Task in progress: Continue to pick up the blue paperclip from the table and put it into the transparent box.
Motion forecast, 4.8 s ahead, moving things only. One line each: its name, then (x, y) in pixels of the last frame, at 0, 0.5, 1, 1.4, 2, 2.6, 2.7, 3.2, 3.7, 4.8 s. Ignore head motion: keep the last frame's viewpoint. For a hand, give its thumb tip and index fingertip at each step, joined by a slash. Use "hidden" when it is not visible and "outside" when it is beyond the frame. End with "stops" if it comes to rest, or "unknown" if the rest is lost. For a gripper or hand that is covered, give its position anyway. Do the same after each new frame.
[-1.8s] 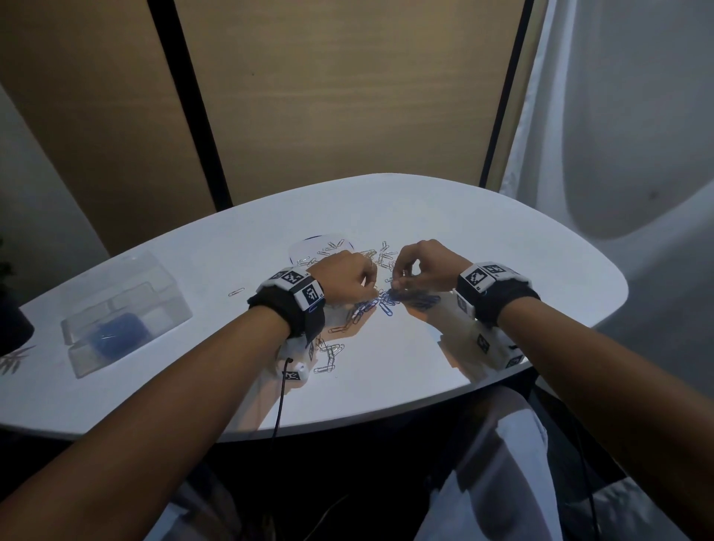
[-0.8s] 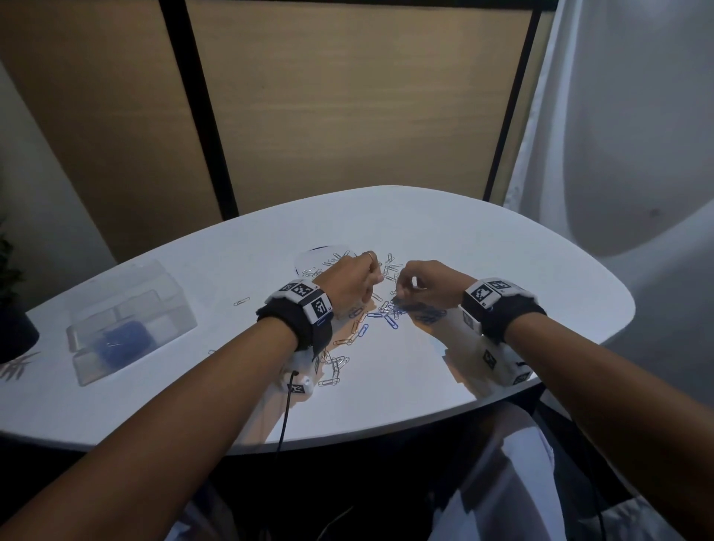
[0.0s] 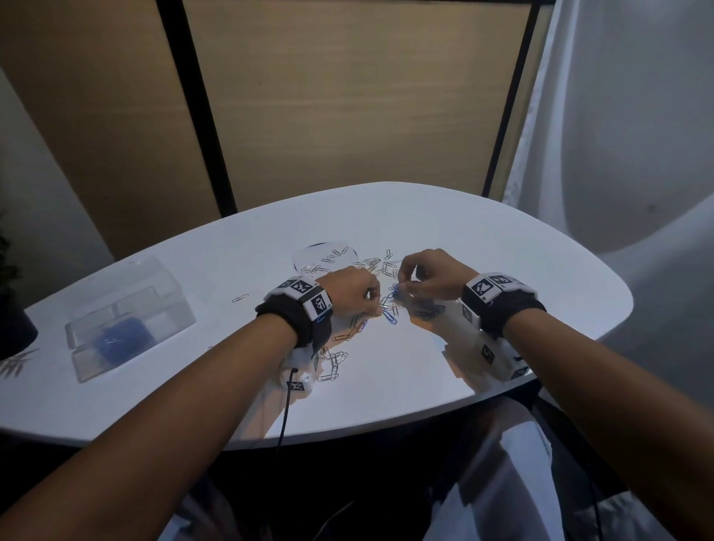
small bunch of blue paperclips: (395, 290) (398, 287) (419, 263) hidden hidden hidden hidden hidden hidden (111, 274)
left hand: (381, 306)/(372, 304) (374, 296)/(368, 300) (375, 272)/(387, 284) (397, 289)/(382, 288) (382, 266)/(380, 269) (402, 284)/(380, 298) (391, 287)/(390, 301) (400, 314)/(396, 307) (391, 322)/(387, 317) (79, 286)/(104, 290)
right hand: (402, 286)/(405, 286) (404, 270)/(401, 278) (428, 271)/(419, 275) (422, 264)/(435, 275) (416, 288)/(424, 286) (438, 308)/(443, 304) (445, 301)/(447, 301) (457, 300)/(443, 300) (454, 281)/(438, 287) (124, 265)/(124, 277)

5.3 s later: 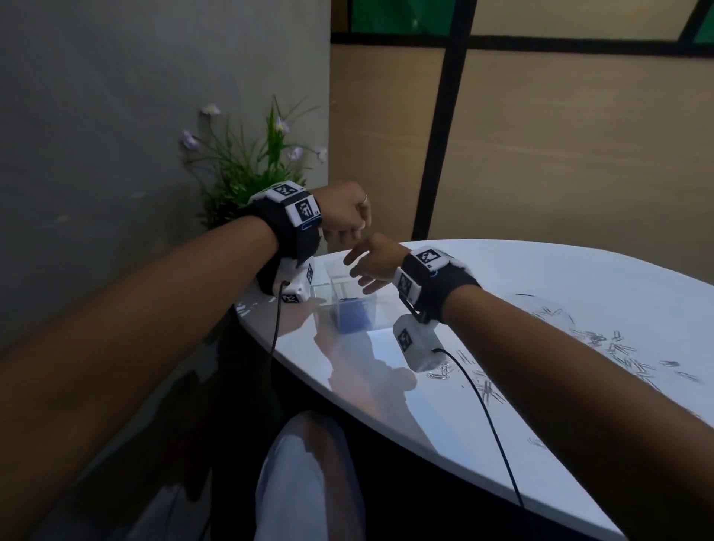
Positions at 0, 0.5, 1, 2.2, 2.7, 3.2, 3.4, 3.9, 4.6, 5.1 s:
tangled bunch of blue paperclips: (693, 430) (693, 430) (693, 430) (693, 430) (692, 435) (654, 403) (638, 383) (378, 275) (447, 294) (451, 296)
left hand: (357, 224)/(365, 229) (502, 334)/(507, 339) (581, 374)/(575, 375) (643, 402)/(669, 397) (671, 421)/(659, 412) (642, 394)/(637, 391) (626, 373)/(614, 369) (369, 269)/(358, 265) (444, 292)/(438, 296) (441, 296)/(436, 300)
right hand: (360, 267)/(348, 266) (631, 360)/(614, 355) (615, 400)/(607, 395) outside (713, 425)/(712, 420) outside (682, 402)/(679, 414) (515, 337)/(482, 335) (449, 292)/(450, 299) (475, 315)/(473, 321)

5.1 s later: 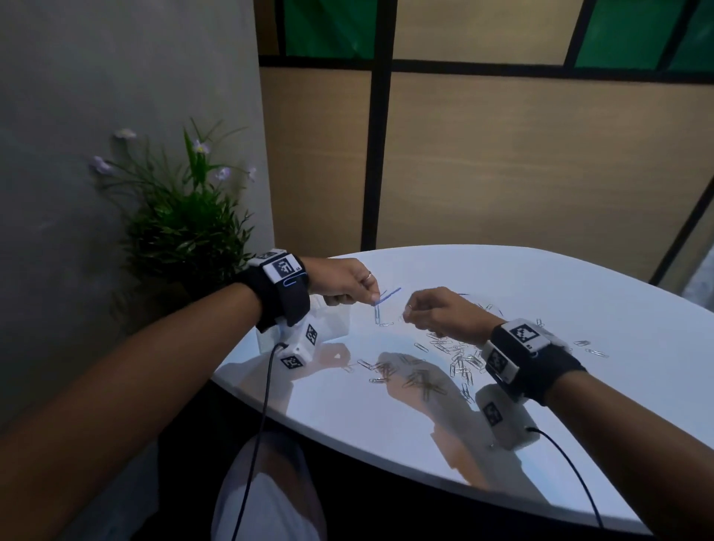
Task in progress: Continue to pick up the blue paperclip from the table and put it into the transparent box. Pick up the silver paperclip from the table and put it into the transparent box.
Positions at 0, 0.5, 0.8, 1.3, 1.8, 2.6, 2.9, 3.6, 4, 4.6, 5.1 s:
tangled bunch of blue paperclips: (383, 301) (281, 305) (289, 315) hidden hidden hidden hidden hidden hidden hidden hidden
bunch of silver paperclips: hidden hidden hidden hidden hidden hidden hidden hidden (469, 342) (452, 338) (427, 293)
bunch of silver paperclips: hidden hidden hidden hidden hidden hidden hidden hidden hidden (498, 363) (494, 339)
left hand: (375, 302)/(369, 306) (279, 295)/(274, 296) (273, 277)/(285, 281) (344, 292)/(350, 293) (421, 371)/(416, 360) (468, 348)/(468, 338) (465, 337)/(466, 334) (481, 353)/(493, 329) (465, 346)/(471, 344) (452, 346)/(459, 339) (423, 287)/(431, 289)
right hand: (407, 317)/(405, 322) (381, 295)/(363, 292) (305, 284)/(296, 264) (428, 300)/(414, 300) (594, 400)/(587, 366) (510, 340)/(499, 333) (581, 405)/(560, 357) (524, 340)/(514, 337) (507, 338)/(500, 325) (497, 372)/(488, 368) (509, 346)/(497, 352)

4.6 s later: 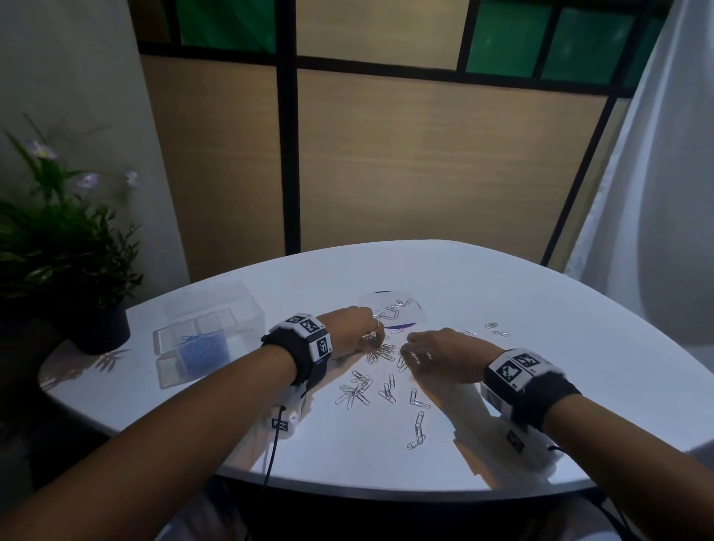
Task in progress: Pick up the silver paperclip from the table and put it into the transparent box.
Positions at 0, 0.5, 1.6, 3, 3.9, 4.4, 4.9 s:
bunch of silver paperclips: (374, 337) (344, 296) (241, 307) hidden hidden hidden hidden
bunch of silver paperclips: (417, 356) (412, 333) (257, 292) hidden hidden hidden hidden
bunch of silver paperclips: hidden hidden hidden hidden (419, 358) (419, 358) (406, 348)
left hand: (374, 345)/(381, 337) (340, 290)/(347, 291) (240, 304)/(246, 303) (364, 350)/(364, 353) (384, 345)/(383, 337) (330, 365)/(336, 351) (364, 380)/(380, 338)
right hand: (417, 365)/(408, 362) (426, 338)/(416, 345) (256, 278)/(252, 278) (392, 318)/(389, 311) (447, 344)/(441, 338) (474, 380)/(460, 353) (397, 361)/(402, 328)

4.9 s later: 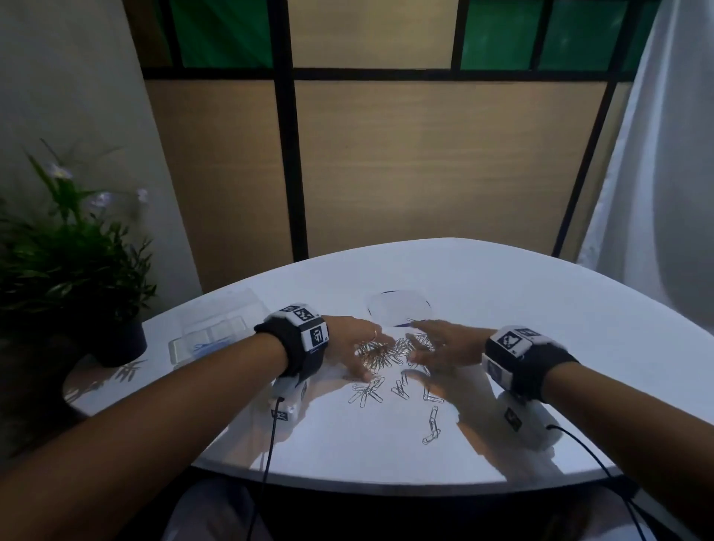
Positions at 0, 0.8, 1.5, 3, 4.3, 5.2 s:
bunch of silver paperclips: (377, 351) (384, 341) (268, 272) hidden hidden hidden
bunch of silver paperclips: (416, 346) (418, 359) (403, 329) hidden hidden hidden
left hand: (376, 379)/(389, 338) (379, 343)/(384, 338) (268, 276)/(273, 272) (332, 352)/(332, 332) (363, 375)/(358, 334) (381, 365)/(384, 356)
right hand: (408, 359)/(411, 326) (413, 385)/(407, 359) (409, 329)/(403, 332) (406, 317)/(402, 311) (443, 341)/(434, 334) (413, 349)/(407, 337)

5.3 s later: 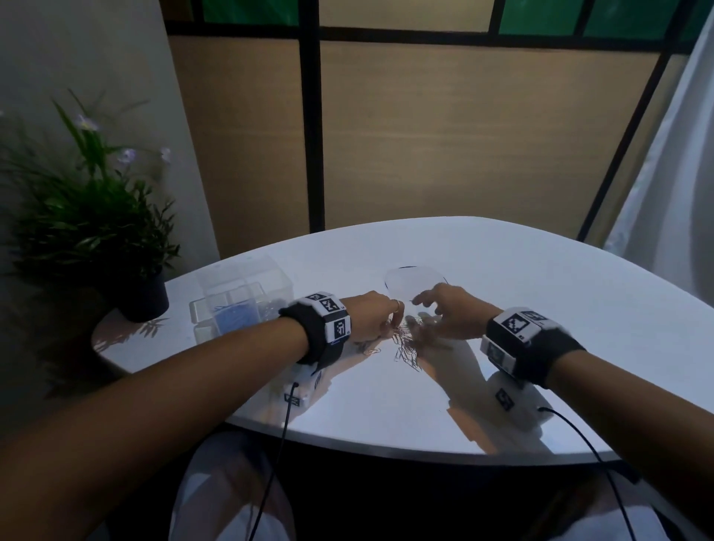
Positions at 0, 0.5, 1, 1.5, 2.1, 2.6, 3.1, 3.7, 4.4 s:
bunch of silver paperclips: (393, 326) (352, 264) (271, 274) hidden hidden hidden hidden hidden hidden
bunch of silver paperclips: (421, 330) (409, 330) (365, 278) (264, 283) hidden hidden hidden hidden hidden
bunch of silver paperclips: hidden (379, 324) (379, 324) (379, 324) (379, 324) (391, 324) (390, 323) (382, 313) (279, 269)
bunch of silver paperclips: hidden hidden hidden hidden (424, 338) (415, 334) (414, 332) (403, 335) (357, 335)
left hand: (391, 327)/(394, 323) (350, 266)/(348, 264) (270, 286)/(268, 280) (247, 235)/(254, 239) (340, 321)/(337, 307) (384, 321)/(382, 314) (391, 335)/(403, 315) (380, 306)/(383, 308) (279, 269)/(279, 270)
right hand: (417, 330)/(416, 305) (420, 330)/(414, 338) (363, 273)/(358, 279) (264, 283)/(256, 279) (457, 344)/(441, 323) (423, 338)/(420, 329) (421, 352)/(421, 323) (409, 342)/(415, 337) (379, 332)/(370, 338)

